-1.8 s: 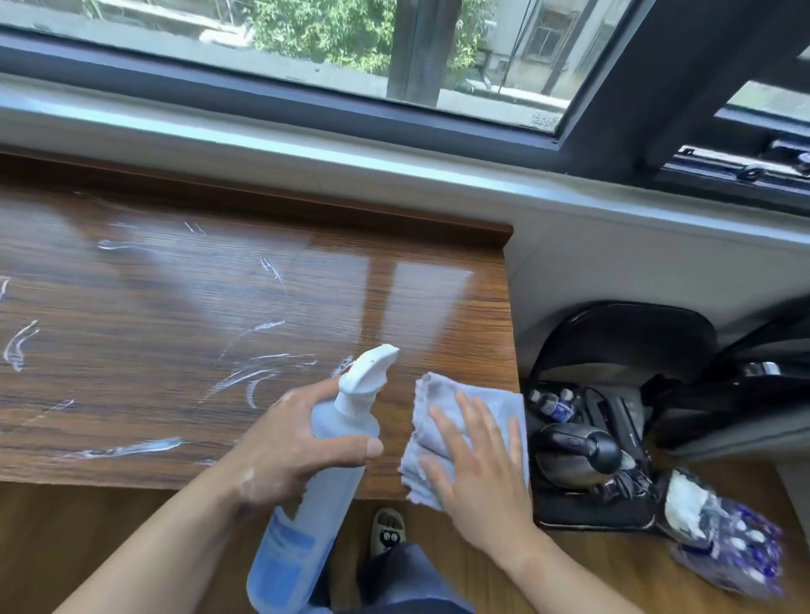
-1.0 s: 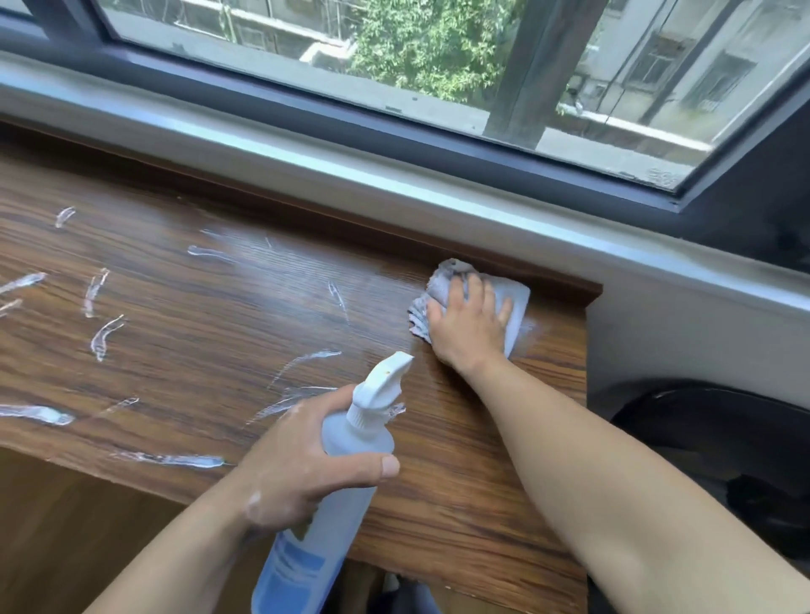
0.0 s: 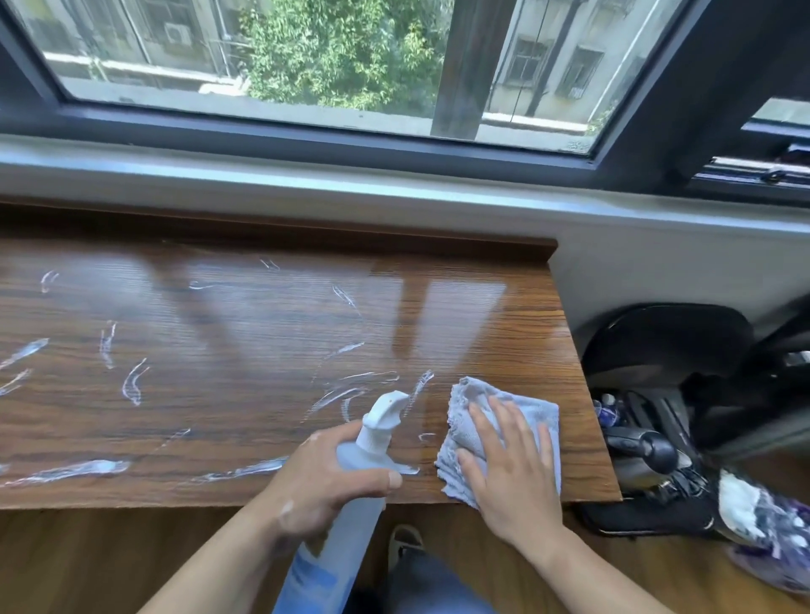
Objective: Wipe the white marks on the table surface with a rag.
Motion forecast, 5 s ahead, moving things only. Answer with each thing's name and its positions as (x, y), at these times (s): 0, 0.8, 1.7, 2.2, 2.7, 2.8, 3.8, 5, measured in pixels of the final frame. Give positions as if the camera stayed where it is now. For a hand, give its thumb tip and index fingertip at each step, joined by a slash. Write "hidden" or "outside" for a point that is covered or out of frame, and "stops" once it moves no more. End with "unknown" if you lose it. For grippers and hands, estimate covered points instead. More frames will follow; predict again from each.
light gray rag: (499, 443) (449, 341) (503, 399) (450, 453) (448, 420) (429, 453) (437, 388) (402, 431)
spray bottle with blue label: (344, 519) (334, 443) (273, 520) (230, 538) (199, 555) (204, 548) (226, 478) (203, 477)
left hand: (404, 480)/(389, 460) (381, 406)/(378, 385) (330, 509)/(347, 474) (279, 534)/(316, 467) (257, 539)/(297, 476) (259, 533)/(302, 471) (279, 453)/(290, 424) (248, 451)/(268, 412)
right hand: (465, 452)/(472, 412) (417, 352)/(419, 321) (466, 398)/(480, 363) (410, 464)/(424, 420) (409, 424)/(428, 390) (387, 463)/(405, 422) (401, 394)/(412, 362) (368, 453)/(365, 406)

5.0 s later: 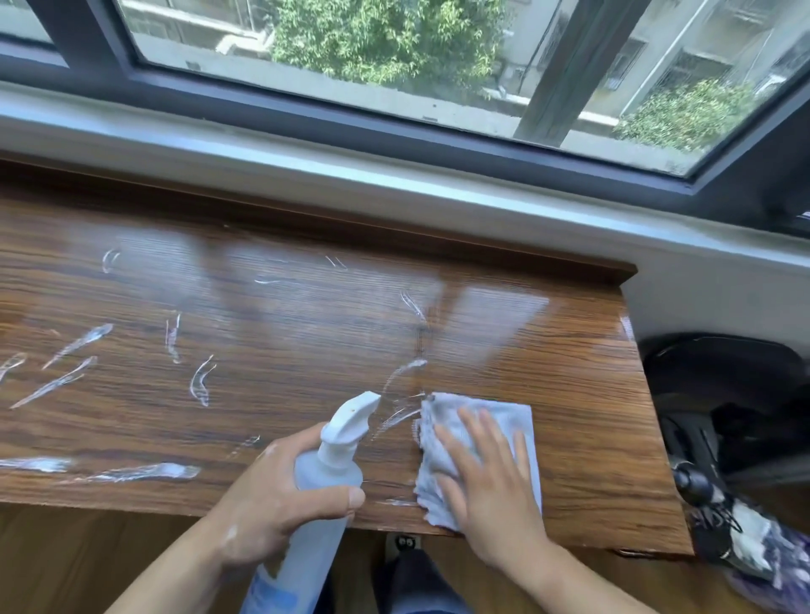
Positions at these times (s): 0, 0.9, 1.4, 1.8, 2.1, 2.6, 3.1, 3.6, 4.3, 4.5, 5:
light gray rag: (477, 460) (487, 445) (444, 305) (434, 303) (446, 343) (445, 296) (478, 437) (446, 341) (452, 353) (477, 442) (413, 337)
spray bottle with blue label: (314, 519) (346, 451) (351, 419) (335, 421) (342, 431) (335, 469) (322, 501) (301, 513) (299, 571) (289, 574) (264, 603)
left hand: (364, 497)/(370, 445) (400, 412)/(390, 381) (403, 370)/(386, 355) (385, 379)/(376, 357) (393, 389)/(385, 360) (387, 432)/(376, 404) (380, 464)/(368, 440) (363, 480)/(355, 446) (364, 540)/(365, 487) (348, 544)/(339, 503) (322, 582)/(336, 500)
right hand: (440, 479)/(437, 427) (452, 463)/(449, 418) (414, 312)/(413, 287) (405, 305)/(400, 279) (417, 352)/(412, 322) (418, 297)/(415, 276) (444, 451)/(444, 412) (415, 350)/(407, 322) (421, 358)/(416, 325) (444, 453)/(436, 412) (381, 340)/(379, 308)

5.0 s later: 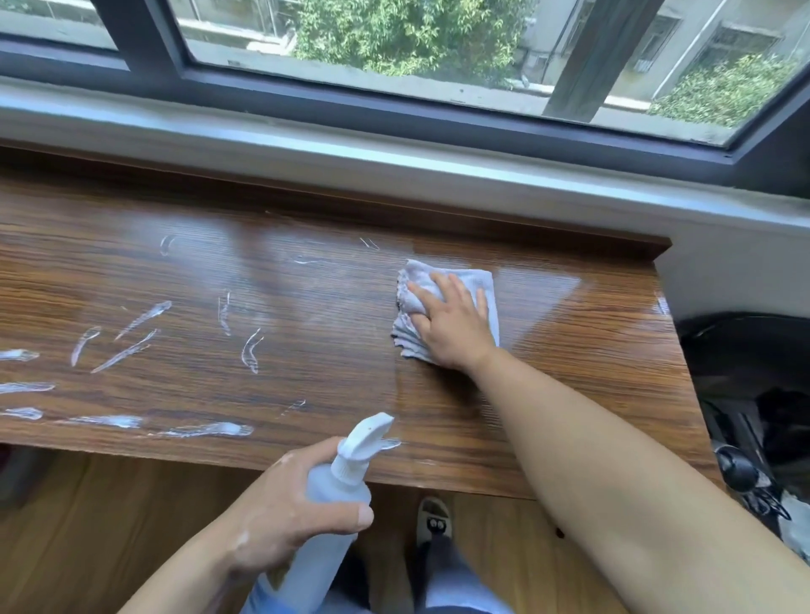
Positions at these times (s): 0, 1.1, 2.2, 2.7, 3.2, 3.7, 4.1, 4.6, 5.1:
light gray rag: (445, 313) (447, 418) (435, 264) (452, 356) (456, 324) (437, 434) (440, 345) (417, 358) (367, 434)
spray bottle with blue label: (321, 534) (281, 526) (320, 397) (326, 418) (259, 509) (143, 537) (91, 535) (92, 524) (109, 497)
left hand: (374, 517)/(380, 452) (324, 515)/(346, 456) (362, 377)/(363, 351) (378, 394)/(373, 366) (308, 505)/(337, 464) (184, 539)/(257, 462) (137, 538)/(217, 452) (137, 525)/(207, 457) (158, 488)/(226, 423)
right hand: (414, 316)/(412, 286) (411, 426)/(407, 384) (401, 266)/(410, 237) (419, 372)/(415, 334) (417, 324)/(428, 292) (396, 434)/(416, 399) (404, 337)/(426, 314) (381, 351)/(402, 324) (325, 437)/(348, 398)

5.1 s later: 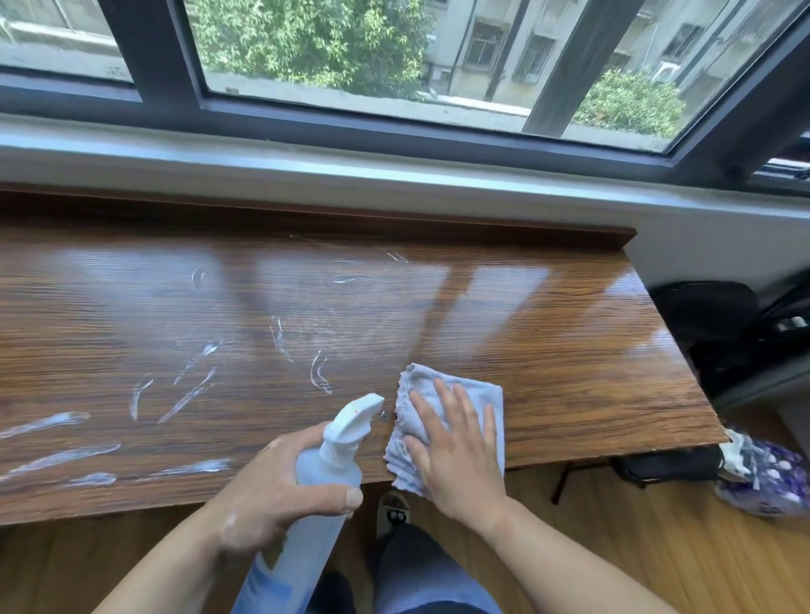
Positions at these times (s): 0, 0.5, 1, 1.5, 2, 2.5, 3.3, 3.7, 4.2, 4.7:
light gray rag: (447, 430) (443, 291) (461, 355) (421, 277) (411, 267) (440, 360) (405, 343) (361, 280) (359, 265) (391, 326)
spray bottle with blue label: (308, 522) (357, 429) (382, 352) (382, 322) (342, 328) (299, 349) (266, 331) (260, 345) (255, 345) (234, 313)
left hand: (364, 500)/(377, 435) (407, 398)/(399, 370) (424, 301)/(402, 304) (415, 278)/(400, 275) (381, 288)/(371, 281) (341, 305)/(331, 307) (305, 290)/(303, 281) (301, 301)/(298, 295) (295, 299)/(294, 295) (271, 256)/(266, 264)
right hand: (411, 441)/(417, 402) (413, 296)/(417, 269) (429, 370)/(431, 332) (391, 287)/(388, 260) (381, 269)/(381, 239) (413, 381)/(397, 340) (380, 366)/(360, 330) (332, 289)/(321, 263) (326, 265)/(321, 238) (361, 337)/(348, 305)

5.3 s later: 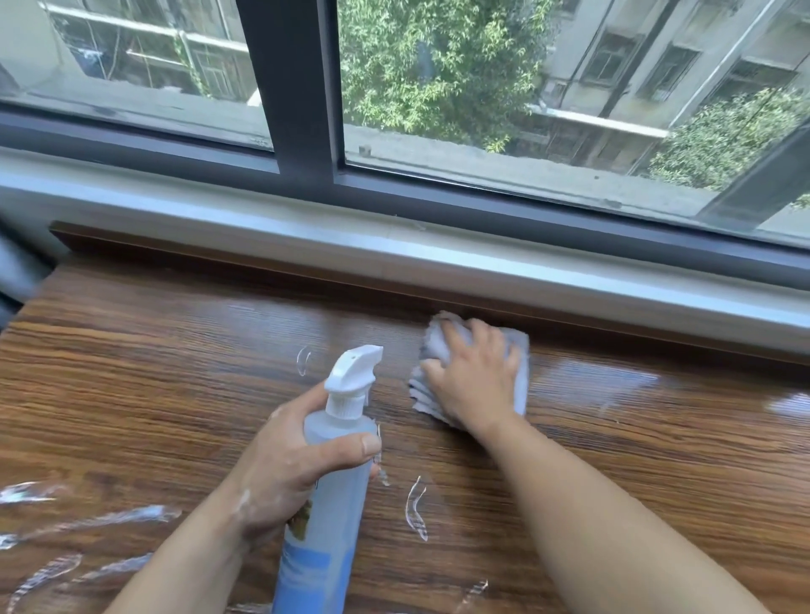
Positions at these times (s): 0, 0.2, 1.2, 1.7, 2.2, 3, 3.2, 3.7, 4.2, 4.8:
light gray rag: (471, 371) (538, 384) (534, 462) (542, 518) (547, 435) (549, 505) (533, 592) (522, 481) (522, 468) (513, 480)
spray bottle with blue label: (328, 494) (322, 507) outside outside outside outside outside outside outside outside
left hand: (381, 447)/(380, 413) (379, 466)/(373, 427) outside/(451, 547) outside outside outside outside outside outside outside
right hand: (433, 363)/(447, 324) (505, 370)/(514, 336) (501, 471)/(487, 421) (499, 520)/(495, 467) (509, 430)/(515, 393) (503, 498)/(514, 451) (482, 587)/(492, 532) (469, 483)/(490, 429) (472, 462)/(497, 418) (462, 475)/(484, 424)

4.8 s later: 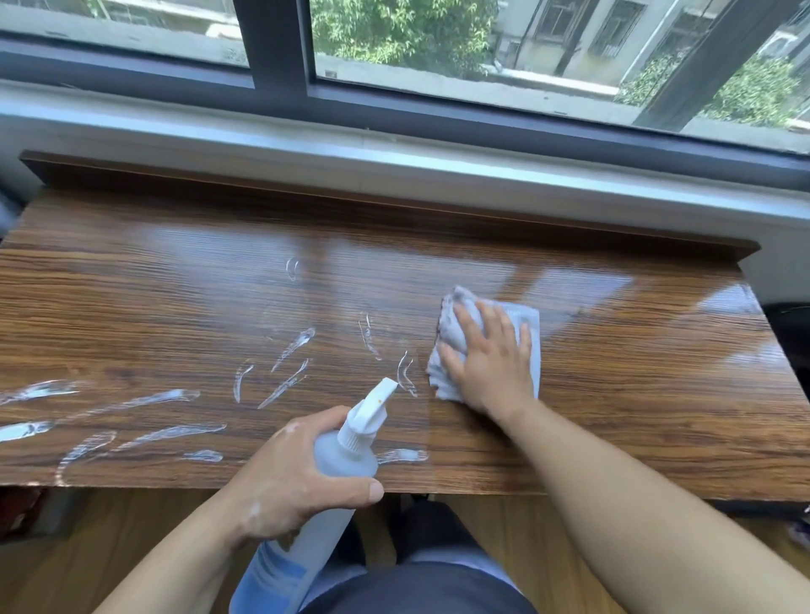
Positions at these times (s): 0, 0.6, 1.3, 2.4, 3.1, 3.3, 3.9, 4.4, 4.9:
light gray rag: (487, 346) (467, 404) (437, 337) (483, 401) (459, 400) (444, 435) (444, 437) (446, 422) (467, 367)
spray bottle with blue label: (316, 505) (295, 499) (285, 493) (305, 537) (231, 596) (184, 606) (202, 606) (226, 581) (281, 610)
left hand: (382, 496)/(389, 422) (361, 482)/(365, 414) (349, 473)/(351, 409) (360, 533)/(348, 490) (297, 595)/(325, 506) (254, 601)/(289, 502) (266, 603)/(287, 525) (290, 578)/(317, 487) (341, 608)/(359, 507)
right hand: (445, 345)/(461, 308) (424, 414)/(427, 371) (397, 339)/(407, 305) (443, 406)/(449, 367) (416, 400)/(430, 358) (398, 438)/(412, 397) (400, 439)/(414, 396) (400, 426)/(416, 382) (423, 365)/(439, 332)

